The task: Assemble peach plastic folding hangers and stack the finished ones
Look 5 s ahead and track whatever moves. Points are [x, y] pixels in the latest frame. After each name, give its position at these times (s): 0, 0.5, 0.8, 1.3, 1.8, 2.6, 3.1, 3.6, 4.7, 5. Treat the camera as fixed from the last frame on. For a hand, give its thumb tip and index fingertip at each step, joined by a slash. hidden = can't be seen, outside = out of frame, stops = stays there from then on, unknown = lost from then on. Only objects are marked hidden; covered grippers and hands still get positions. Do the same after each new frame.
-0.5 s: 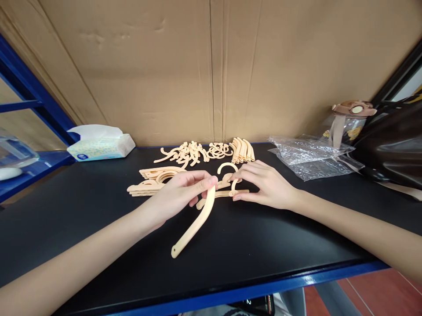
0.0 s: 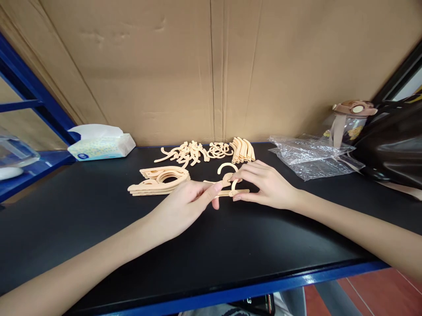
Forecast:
peach plastic hanger hook: [235, 171] [238, 166] [240, 163] [240, 170] [239, 170] [238, 172] [238, 171] [238, 170] [238, 173] [236, 173]
long curved peach hanger arm: [201, 195] [198, 193] [202, 196] [204, 197] [204, 196] [206, 196] [205, 198] [205, 201] stops
left hand: [222, 188]/[214, 210] [214, 201]/[212, 206] [222, 202]/[220, 201] [223, 202]/[222, 197] [225, 202]/[221, 199] [226, 204]/[223, 200] [225, 204]/[223, 198] [229, 207]/[223, 203] [228, 207]/[220, 205] [231, 210]/[218, 209]
right hand: [234, 200]/[233, 183] [234, 193]/[234, 184] [237, 183]/[234, 178] [237, 186]/[236, 184] [239, 187]/[238, 185] [237, 190]/[235, 189] [235, 188]/[236, 189] [235, 190]/[237, 189] [236, 190]/[236, 193] [236, 191]/[237, 194]

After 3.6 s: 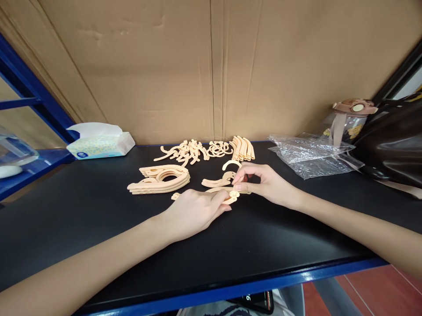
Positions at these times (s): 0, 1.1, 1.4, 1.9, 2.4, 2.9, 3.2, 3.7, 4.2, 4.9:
long curved peach hanger arm: [226, 189] [226, 189] [226, 189] [226, 189] [230, 192] [228, 199] stops
left hand: [229, 205]/[223, 202] [228, 206]/[219, 204] [231, 209]/[218, 207] [231, 208]/[218, 207] [225, 200]/[220, 193] [224, 201]/[219, 198] [228, 204]/[218, 206] [226, 205]/[220, 199] [222, 197]/[217, 192] [224, 203]/[215, 206]

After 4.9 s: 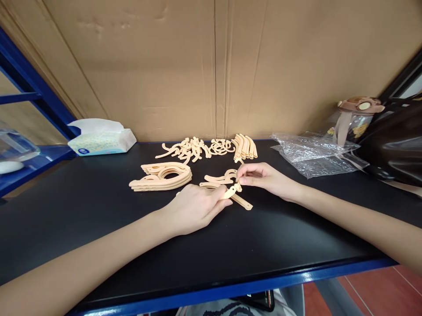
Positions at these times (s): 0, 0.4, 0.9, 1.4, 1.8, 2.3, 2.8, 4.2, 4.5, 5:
peach plastic hanger hook: [241, 167] [243, 168] [246, 167] [243, 171] [220, 160] [219, 159] [218, 161] [227, 170] [231, 170] [235, 169]
long curved peach hanger arm: [207, 197] [208, 197] [207, 199] [200, 203] [195, 213] [195, 211] [195, 209] [201, 214] [203, 213] [198, 211]
long curved peach hanger arm: [231, 195] [231, 195] [231, 195] [231, 195] [231, 192] [241, 191] [250, 189] [251, 194] [252, 196] [254, 194]
left hand: [228, 201]/[218, 203] [227, 202]/[219, 201] [229, 202]/[220, 201] [233, 202]/[232, 208] [225, 181]/[219, 188] [223, 176]/[216, 188] [223, 179]/[226, 179] [229, 191]/[236, 194] [229, 192]/[235, 201] [230, 196]/[225, 217]
right hand: [238, 181]/[238, 184] [238, 185]/[239, 187] [237, 187]/[239, 188] [237, 194]/[234, 187] [234, 202]/[229, 185] [250, 192]/[234, 192] [238, 190]/[243, 194] [234, 203]/[253, 200] [235, 203]/[257, 202] [235, 199]/[262, 201]

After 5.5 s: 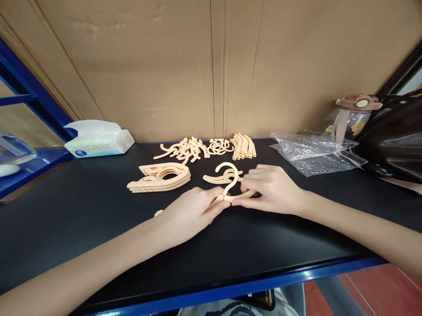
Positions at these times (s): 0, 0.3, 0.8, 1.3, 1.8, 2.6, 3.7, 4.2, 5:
peach plastic hanger hook: [234, 171] [229, 171] [229, 173] [229, 171] [237, 169] [243, 176] [243, 168] [243, 164] [241, 164]
long curved peach hanger arm: [193, 206] [191, 206] [193, 206] [217, 207] [241, 192] [247, 188] [245, 190] [246, 186] [247, 191]
long curved peach hanger arm: [251, 193] [252, 186] [241, 173] [230, 168] [239, 162] [243, 169] [249, 166] [246, 160] [242, 160]
small peach hanger clip: [217, 181] [217, 181] [217, 181] [217, 181] [217, 181] [222, 182] [220, 182] [219, 183] [215, 196]
left hand: [228, 201]/[214, 213] [229, 197]/[212, 212] [229, 199]/[212, 211] [231, 212]/[230, 199] [224, 199]/[225, 194] [219, 197]/[213, 191] [212, 191]/[213, 196] [221, 187]/[216, 192] [223, 202]/[215, 202]
right hand: [233, 201]/[253, 196] [241, 185]/[246, 184] [238, 188]/[233, 184] [236, 184]/[236, 183] [253, 168]/[248, 172] [259, 170]/[254, 174] [235, 193]/[241, 192] [236, 190]/[240, 191] [236, 198]/[239, 198]

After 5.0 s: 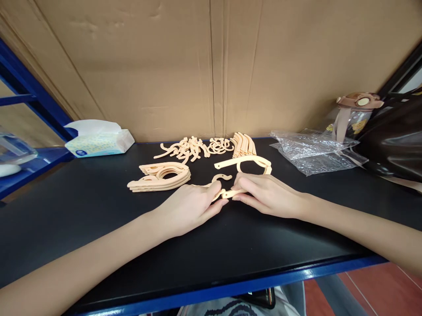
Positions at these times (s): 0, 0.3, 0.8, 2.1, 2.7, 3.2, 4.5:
peach plastic hanger hook: [241, 163] [239, 168] [237, 173] [236, 180] [231, 175] [237, 168] [232, 168]
long curved peach hanger arm: [247, 190] [246, 192] [246, 195] [243, 192] [243, 202] [243, 193] [241, 199]
long curved peach hanger arm: [242, 159] [241, 162] [240, 167] [236, 171] [231, 168] [238, 159] [235, 161]
small peach hanger clip: [215, 195] [212, 193] [207, 188] [206, 187] [191, 189] [221, 171] hidden
left hand: [223, 201]/[215, 202] [220, 202]/[212, 201] [222, 202]/[210, 204] [225, 202]/[215, 206] [219, 212]/[217, 216] [207, 192]/[225, 195] [223, 207]/[234, 203]
right hand: [236, 197]/[239, 197] [235, 200]/[238, 199] [236, 203]/[242, 202] [241, 179]/[242, 180] [238, 179]/[234, 178] [242, 168]/[242, 171] [244, 172]/[237, 172]

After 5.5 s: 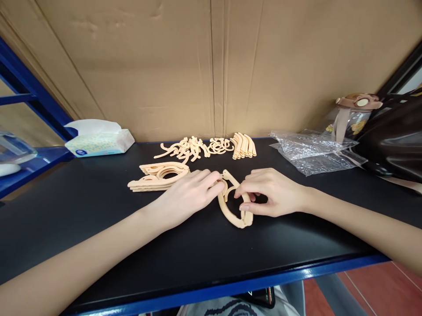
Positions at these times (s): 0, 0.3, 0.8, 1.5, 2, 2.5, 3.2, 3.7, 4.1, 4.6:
peach plastic hanger hook: [228, 191] [227, 196] [233, 211] [217, 207] [213, 202] hidden hidden hidden hidden hidden
long curved peach hanger arm: [226, 211] [218, 217] [207, 220] [212, 190] [207, 186] [206, 185] [209, 180] [210, 181] stops
long curved peach hanger arm: [241, 190] [239, 204] [240, 221] [222, 215] [221, 212] [217, 204] [215, 196] stops
small peach hanger clip: [218, 177] [218, 177] [218, 176] [235, 179] [248, 187] [245, 184] [243, 182] [244, 183] stops
left hand: [210, 188]/[218, 189] [221, 193]/[219, 193] [211, 204]/[216, 205] [209, 197]/[224, 201] [225, 206]/[225, 202] [223, 206]/[223, 206] [223, 196]/[226, 200] [224, 198]/[230, 196] [225, 197]/[232, 191] [225, 199]/[232, 192]
right hand: [240, 208]/[238, 202] [237, 222]/[239, 212] [239, 180]/[233, 179] [246, 187]/[240, 188] [248, 190]/[252, 192] [244, 188]/[246, 191] [238, 192]/[250, 192] [236, 190]/[257, 193] [237, 189]/[254, 196] [236, 190]/[250, 195]

